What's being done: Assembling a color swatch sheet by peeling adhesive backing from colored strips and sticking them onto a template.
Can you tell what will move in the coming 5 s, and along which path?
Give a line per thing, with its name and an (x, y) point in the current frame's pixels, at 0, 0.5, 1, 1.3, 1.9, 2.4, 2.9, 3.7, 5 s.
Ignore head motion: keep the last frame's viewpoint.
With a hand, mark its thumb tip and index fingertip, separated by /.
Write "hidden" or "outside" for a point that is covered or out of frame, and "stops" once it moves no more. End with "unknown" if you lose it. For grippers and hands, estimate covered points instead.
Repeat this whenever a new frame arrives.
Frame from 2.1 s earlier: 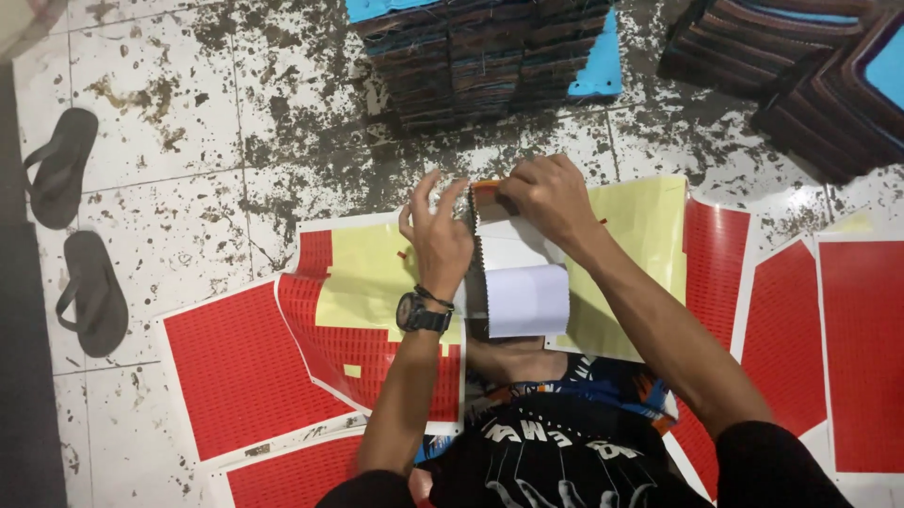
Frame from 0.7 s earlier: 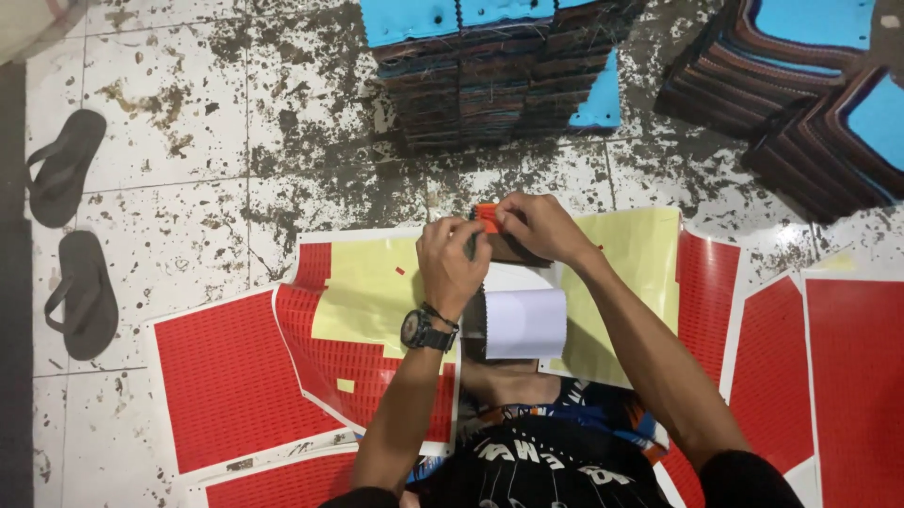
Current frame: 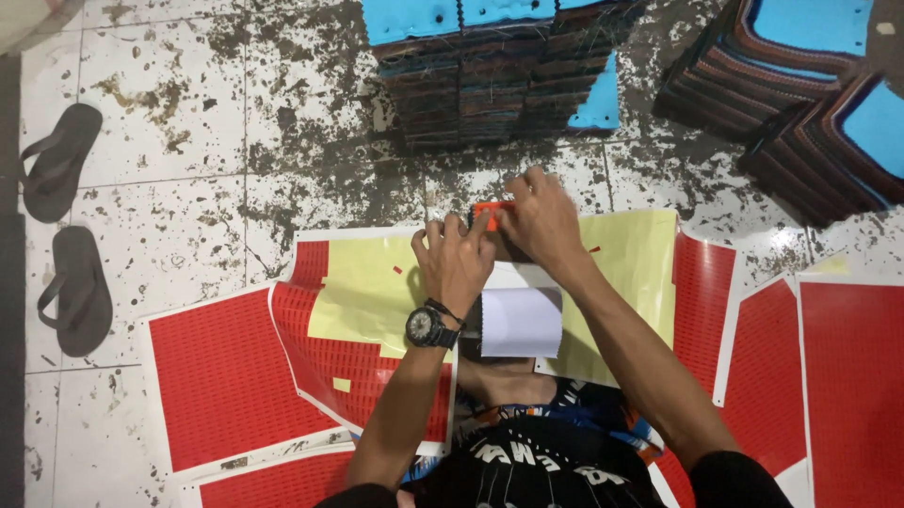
left hand: (482, 237)/(485, 214) (459, 221)/(458, 201) (494, 190)/(495, 176) (473, 216)/(473, 206) (481, 229)/(484, 221) (481, 233)/(486, 219) (479, 236)/(488, 218) (462, 210)/(466, 197) (433, 189)/(443, 181)
right hand: (504, 211)/(512, 193) (496, 222)/(509, 225) (498, 247)/(493, 245) (509, 218)/(505, 220) (499, 216)/(497, 219) (510, 215)/(516, 201) (498, 217)/(503, 215) (501, 223)/(503, 223) (505, 234)/(503, 236)

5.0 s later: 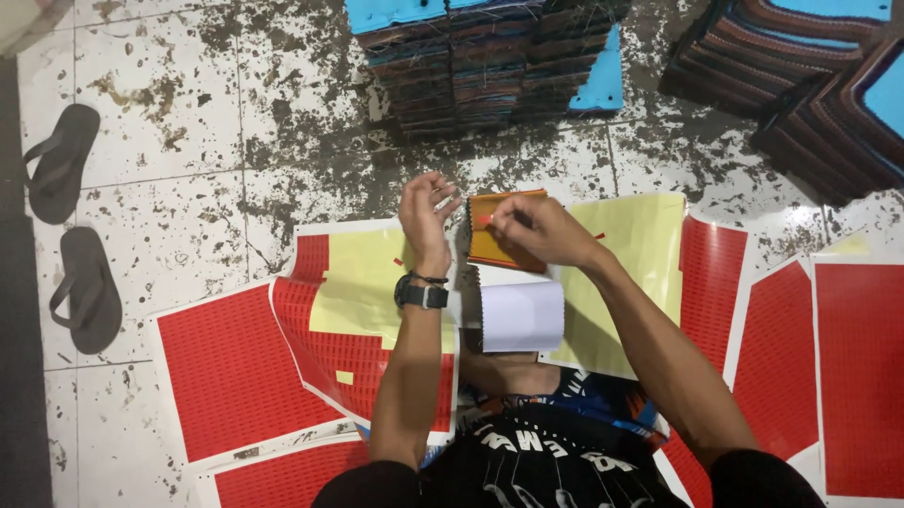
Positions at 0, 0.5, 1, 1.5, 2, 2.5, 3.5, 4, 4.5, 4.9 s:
fabric color swatch book: (516, 275) (515, 276) (516, 275) (514, 274) (511, 271) (513, 271) (507, 273) (489, 258) stops
left hand: (426, 182)/(436, 174) (471, 222)/(471, 213) (471, 233)/(480, 212) (457, 226)/(447, 194) (474, 227)/(482, 224) (470, 223)/(480, 224) (475, 220)/(480, 222) (639, 283)/(655, 275) (652, 308)/(651, 260) (645, 299)/(663, 264)
right hand: (500, 227)/(497, 228) (494, 211)/(494, 213) (505, 204)/(507, 188) (505, 204)/(510, 208) (512, 274)/(502, 240) (516, 236)/(507, 217) (513, 378)/(506, 337) (695, 276)/(703, 250) (645, 276)/(657, 271) (642, 279)/(655, 273)

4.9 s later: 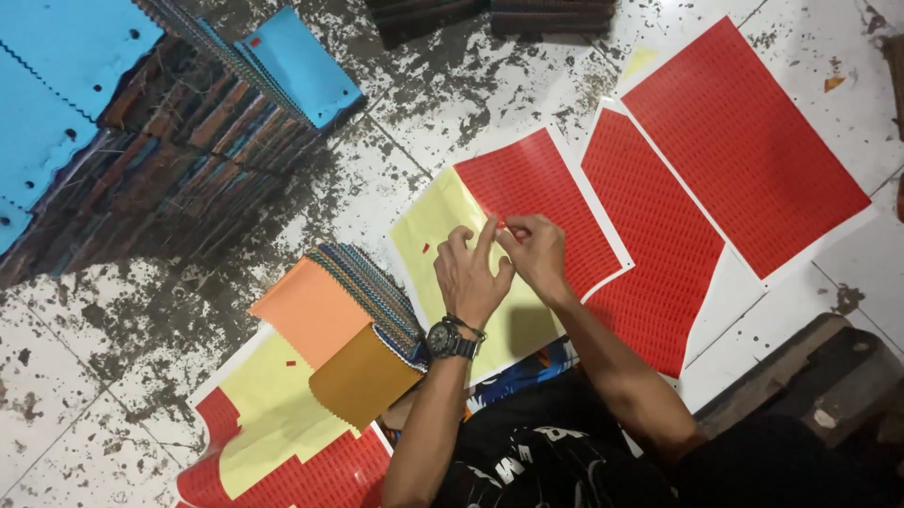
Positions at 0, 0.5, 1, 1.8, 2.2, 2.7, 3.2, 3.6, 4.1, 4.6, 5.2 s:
left hand: (506, 261)/(497, 220) (511, 240)/(497, 222) (495, 242)/(488, 218) (489, 220)/(460, 195) (504, 249)/(497, 195) (497, 219)/(449, 180) (495, 238)/(454, 188) (494, 228)/(439, 191) (490, 238)/(447, 189) (492, 236)/(442, 191) (477, 223)/(434, 192)
right hand: (499, 237)/(508, 221) (508, 234)/(509, 217) (501, 227)/(508, 218) (515, 232)/(518, 196) (500, 230)/(507, 216) (505, 241)/(497, 211) (491, 222)/(498, 212) (504, 243)/(497, 214) (488, 221)/(499, 207) (497, 213)/(506, 205) (501, 202)/(509, 195)

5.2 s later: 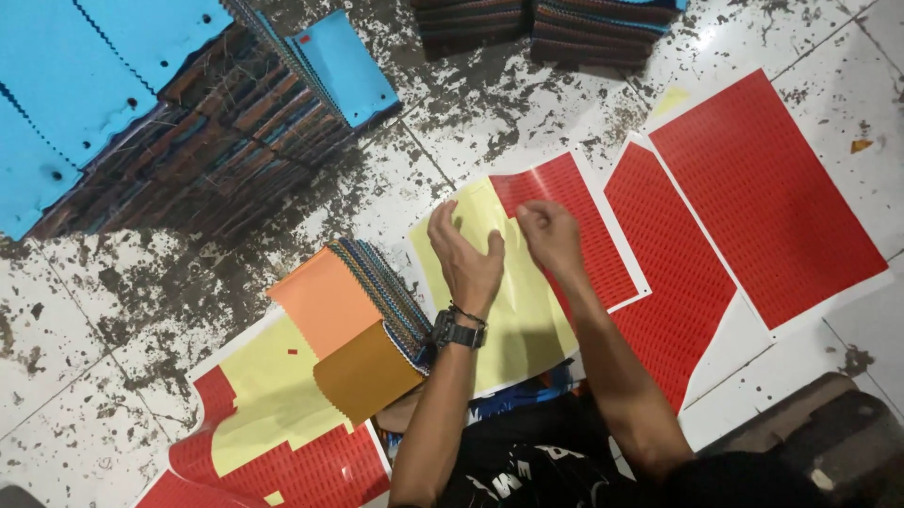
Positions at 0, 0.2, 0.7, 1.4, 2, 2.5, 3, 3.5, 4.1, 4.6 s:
fabric color swatch book: (355, 329) (355, 329) (355, 329) (355, 329) (355, 329) (356, 342) (373, 326) (371, 324) (358, 339) (355, 343)
small red sticker: hidden hidden hidden hidden (312, 310) (293, 297) (290, 294) (289, 287) (285, 296) hidden
left hand: (494, 232)/(455, 198) (499, 253)/(463, 213) (503, 255)/(467, 213) (442, 217)/(437, 197) (283, 326)/(323, 296) (271, 344)/(248, 326) (305, 319)/(293, 306) (302, 320)/(288, 300) (288, 332)/(251, 312) (294, 335)/(256, 301)
right hand: (518, 214)/(525, 209) (503, 227)/(513, 218) (507, 225)/(518, 217) (484, 280)/(489, 270) (365, 296)/(354, 287) (307, 300)/(310, 297) (303, 298)/(305, 296) (307, 291)/(312, 283) (302, 294)/(303, 289) (307, 308)/(295, 304)

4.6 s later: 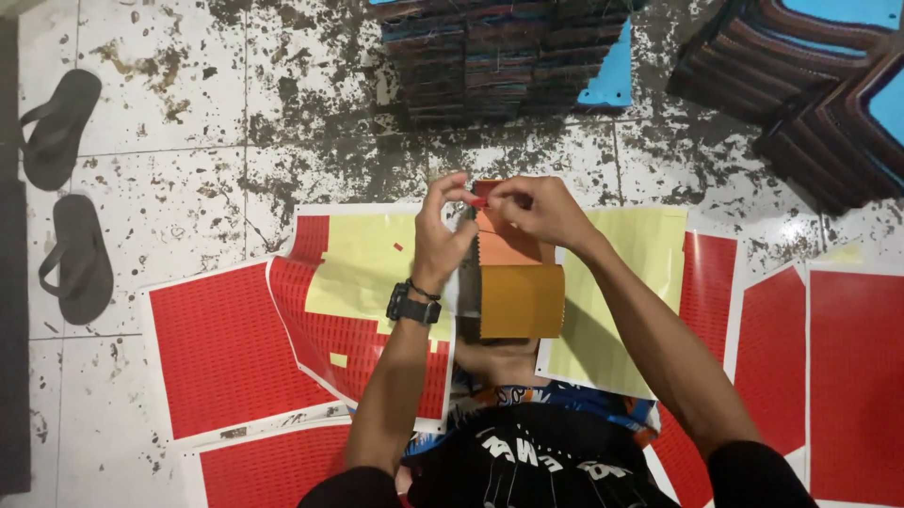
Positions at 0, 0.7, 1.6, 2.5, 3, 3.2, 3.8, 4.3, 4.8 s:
small red sticker: hidden hidden hidden (482, 204) (490, 182) (489, 183) (491, 188) hidden hidden
left hand: (467, 223)/(465, 174) (462, 211)/(474, 196) (445, 218)/(456, 172) (464, 215)/(468, 171) (472, 209)/(483, 195) (472, 213)/(489, 188) (461, 210)/(475, 178) (466, 203)/(453, 157) (482, 214)/(485, 206)
right hand: (501, 209)/(490, 199) (503, 197)/(501, 194) (498, 186)/(505, 187) (500, 214)/(494, 210) (501, 197)/(496, 195) (499, 193)/(497, 193) (509, 184)/(521, 192) (503, 216)/(498, 205) (503, 203)/(499, 199)

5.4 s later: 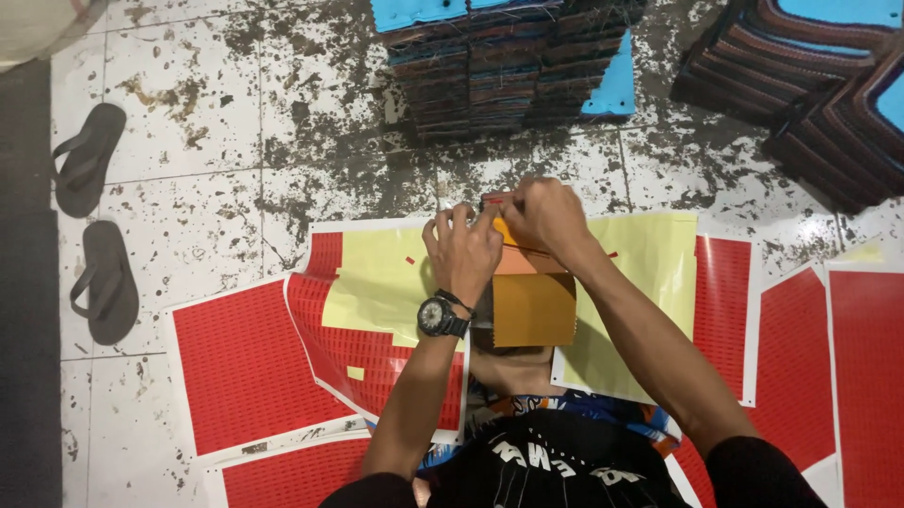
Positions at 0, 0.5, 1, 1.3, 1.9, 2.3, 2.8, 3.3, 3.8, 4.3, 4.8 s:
left hand: (487, 226)/(493, 210) (475, 213)/(476, 192) (487, 186)/(495, 167) (495, 186)/(501, 167) (486, 227)/(493, 216) (488, 234)/(495, 215) (454, 204)/(457, 187) (494, 180)/(511, 167) (468, 196)/(463, 187) (478, 229)/(487, 215) (481, 233)/(490, 214)
right hand: (508, 210)/(519, 205) (516, 198)/(525, 206) (501, 249)/(494, 244) (500, 243)/(494, 239) (508, 218)/(504, 216) (508, 218)/(509, 212) (514, 208)/(521, 210) (512, 249)/(505, 245) (516, 222)/(511, 222) (511, 213)/(508, 212) (513, 211)/(513, 198)

